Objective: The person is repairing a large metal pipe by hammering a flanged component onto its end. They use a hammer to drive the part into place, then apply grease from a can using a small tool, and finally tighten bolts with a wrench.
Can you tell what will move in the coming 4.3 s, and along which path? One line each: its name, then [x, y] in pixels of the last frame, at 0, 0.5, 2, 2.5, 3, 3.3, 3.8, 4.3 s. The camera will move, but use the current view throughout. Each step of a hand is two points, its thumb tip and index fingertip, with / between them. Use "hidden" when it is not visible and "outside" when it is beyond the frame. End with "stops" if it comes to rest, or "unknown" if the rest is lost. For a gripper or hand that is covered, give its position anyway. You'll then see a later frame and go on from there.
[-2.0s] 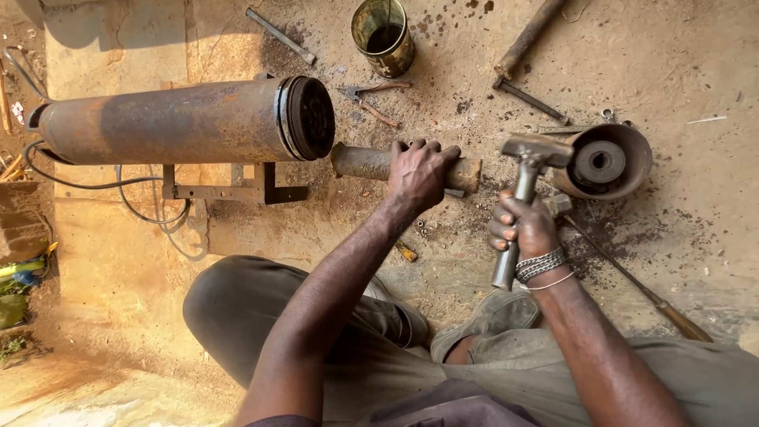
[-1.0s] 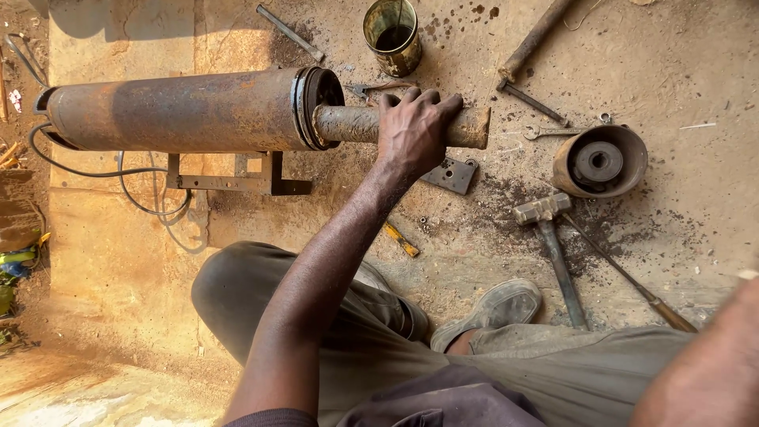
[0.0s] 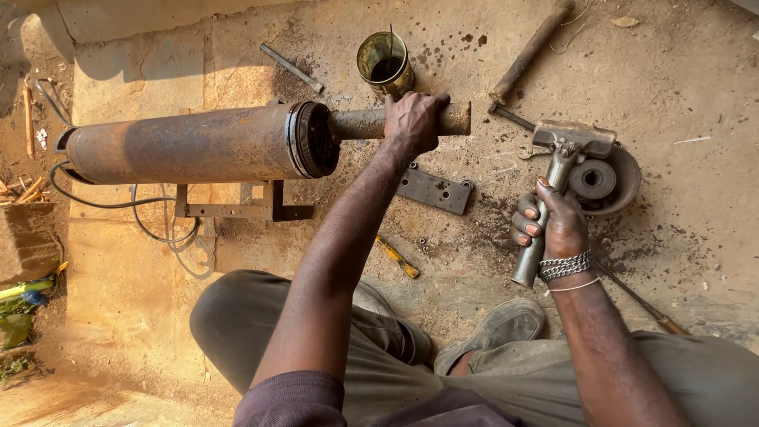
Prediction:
short rusty flanged pipe: [401, 122] [400, 126] [392, 156] [424, 132] [390, 111] [394, 107] [389, 115] [406, 125]
hammer with shiny steel handle: [555, 187] hidden [499, 216] [611, 183] [548, 194] [565, 180] [749, 196] [510, 172]
left hand: [406, 110]/[447, 81] [430, 86]/[470, 73] [430, 155]/[445, 135] [459, 113]/[493, 91] [422, 106]/[448, 69] [426, 109]/[442, 77] [421, 109]/[443, 81] [437, 131]/[460, 106]
right hand: [541, 185]/[541, 189] outside [575, 236]/[586, 231] [584, 178]/[591, 185] [533, 182]/[537, 187] [549, 165]/[554, 170] [725, 181]/[721, 188] [525, 172]/[525, 175]

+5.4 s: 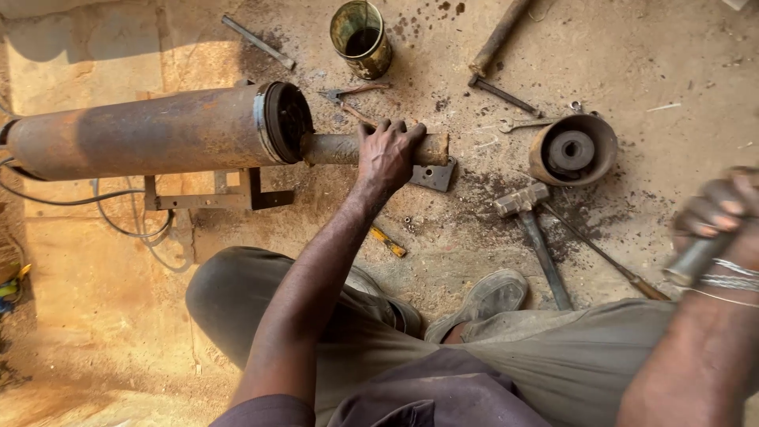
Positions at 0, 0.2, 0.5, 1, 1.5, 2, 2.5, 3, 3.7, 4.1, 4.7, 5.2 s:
short rusty flanged pipe: [375, 148] [377, 153] [386, 161] [405, 175] [489, 162] stops
hammer with shiny steel handle: [721, 237] [624, 222] [487, 200] [614, 175] [623, 186] [573, 215] [579, 197] [555, 174] [601, 161] [474, 161] [462, 174] [603, 164]
long hex-head bolt: [505, 96] [505, 96] [505, 96] [505, 96] [505, 96] [482, 102] [439, 114] [366, 130] [351, 133] [361, 129] [350, 108] [350, 111]
left hand: [395, 146]/[427, 110] [403, 128]/[440, 110] [419, 167]/[439, 146] [442, 175]/[428, 137] [476, 129]/[466, 107] [486, 85]/[478, 87] [449, 123]/[447, 100] [395, 113]/[412, 105] [367, 106]/[398, 86] [385, 115]/[415, 94] [371, 90]/[395, 67] [373, 99]/[389, 88]
right hand: [703, 180]/[703, 179] [713, 217]/[715, 217] [492, 205]/[493, 203] [587, 165]/[591, 172] [608, 185]/[604, 183] [564, 211]/[553, 211] [551, 190]/[550, 188] [551, 157]/[547, 157] [626, 131]/[599, 136] [462, 146]/[463, 152] [455, 161]/[457, 161] [637, 121]/[613, 140]

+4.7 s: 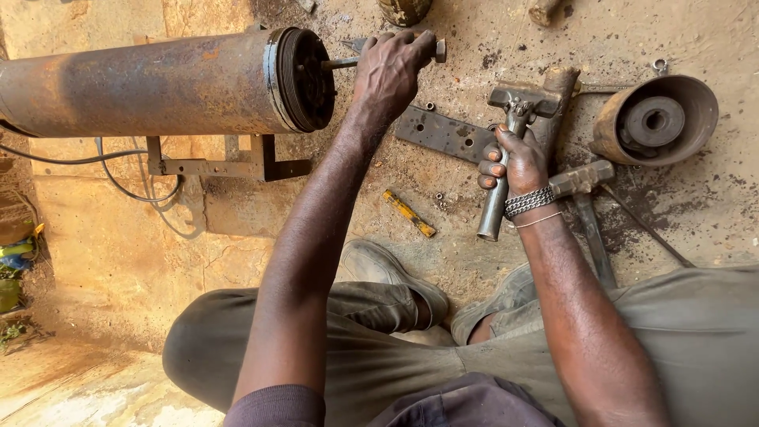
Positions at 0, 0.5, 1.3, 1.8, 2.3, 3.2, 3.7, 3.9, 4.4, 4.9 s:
hammer with shiny steel handle: [510, 145] [694, 139] [496, 105] [512, 130] [685, 137] [509, 142] [704, 182] [712, 195] [477, 137] [485, 145]
long hex-head bolt: [384, 58] [385, 63] [390, 69] [372, 52] [374, 55] [375, 81] [373, 86] [374, 86] [379, 91] [465, 135]
left hand: [408, 37]/[440, 8] [409, 50]/[429, 36] [404, 65]/[431, 45] [392, 47]/[415, 30] [395, 49]/[423, 30] [403, 66]/[417, 63] [398, 75]/[414, 69] [397, 75]/[416, 70] [403, 78]/[424, 72] [484, 100]/[470, 98]
right hand: [502, 129]/[505, 129] [753, 85]/[716, 109] [477, 101]/[480, 96] [498, 114]/[502, 112] [746, 70]/[698, 90] [497, 126]/[501, 122] [756, 111]/[741, 106] [754, 135]/[744, 128] [513, 114]/[520, 103] [475, 133]/[482, 113]

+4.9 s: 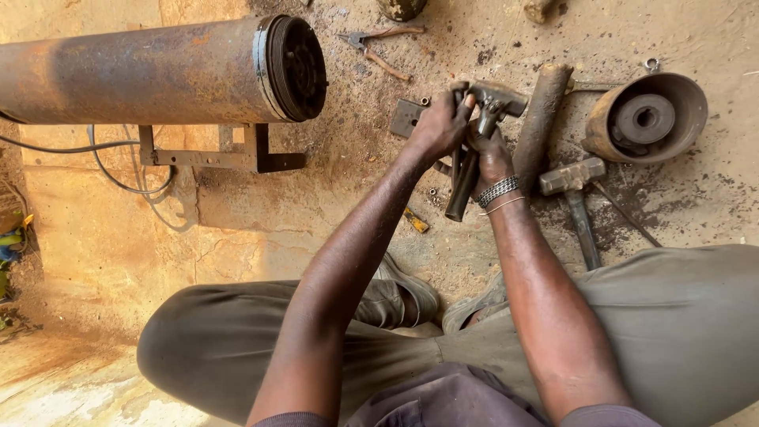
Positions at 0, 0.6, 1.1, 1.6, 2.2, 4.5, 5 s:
hammer with shiny steel handle: [477, 140] [516, 104] stops
long hex-head bolt: [458, 130] [482, 117] stops
left hand: [477, 95]/[463, 94] [95, 173]/[86, 154] outside/[18, 111] [99, 107]/[114, 115] [108, 104]/[128, 111] [125, 35]/[130, 51] [129, 35]/[131, 51]
right hand: [467, 128]/[475, 109] [474, 83]/[487, 57] [141, 123]/[135, 54] [131, 70]/[124, 41] [123, 89]/[130, 54] unknown

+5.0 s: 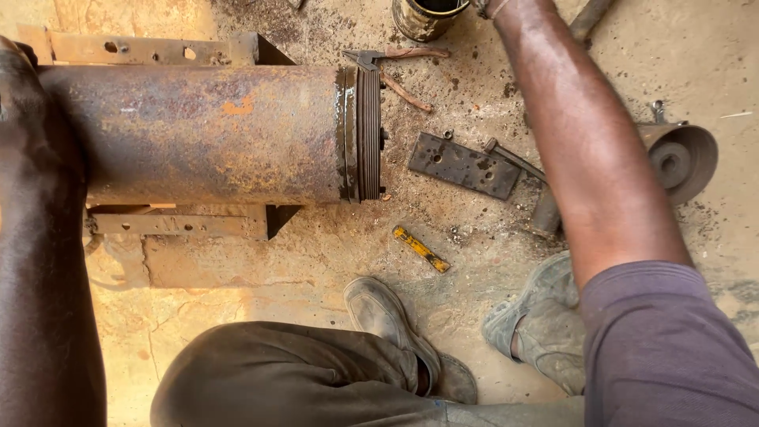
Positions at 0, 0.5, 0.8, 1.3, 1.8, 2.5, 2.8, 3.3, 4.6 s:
small grease brush: hidden outside outside outside outside [465, 11] [423, 69] [429, 69] [402, 112]
left hand: [34, 48]/[31, 67] [36, 51]/[29, 71] [13, 34]/outside [32, 29]/[35, 40] [154, 33]/[131, 25] [161, 32]/[146, 28] [164, 19]/outside [300, 163]/[220, 55] [317, 179]/[285, 111]

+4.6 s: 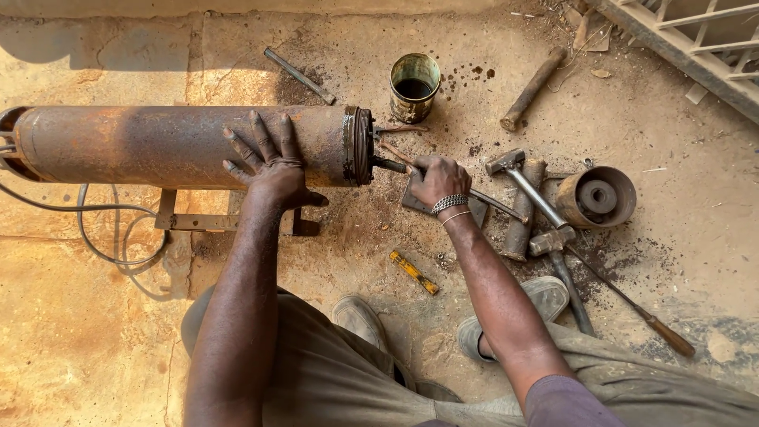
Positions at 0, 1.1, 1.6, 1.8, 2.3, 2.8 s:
long hex-head bolt: [495, 203] [495, 203] [495, 203] [495, 203] [495, 203] [488, 174]
small grease brush: [397, 167] [407, 130] [405, 139] [442, 97] hidden hidden
left hand: [333, 202]/[316, 162] [330, 207]/[300, 166] [332, 206]/[288, 137] [335, 203]/[282, 129] [331, 206]/[275, 126] [327, 204]/[269, 126]
right hand: [418, 172]/[420, 164] [421, 136]/[427, 133] [426, 144]/[430, 140] [454, 100]/[460, 102] [498, 193]/[493, 181] [489, 194]/[488, 182]

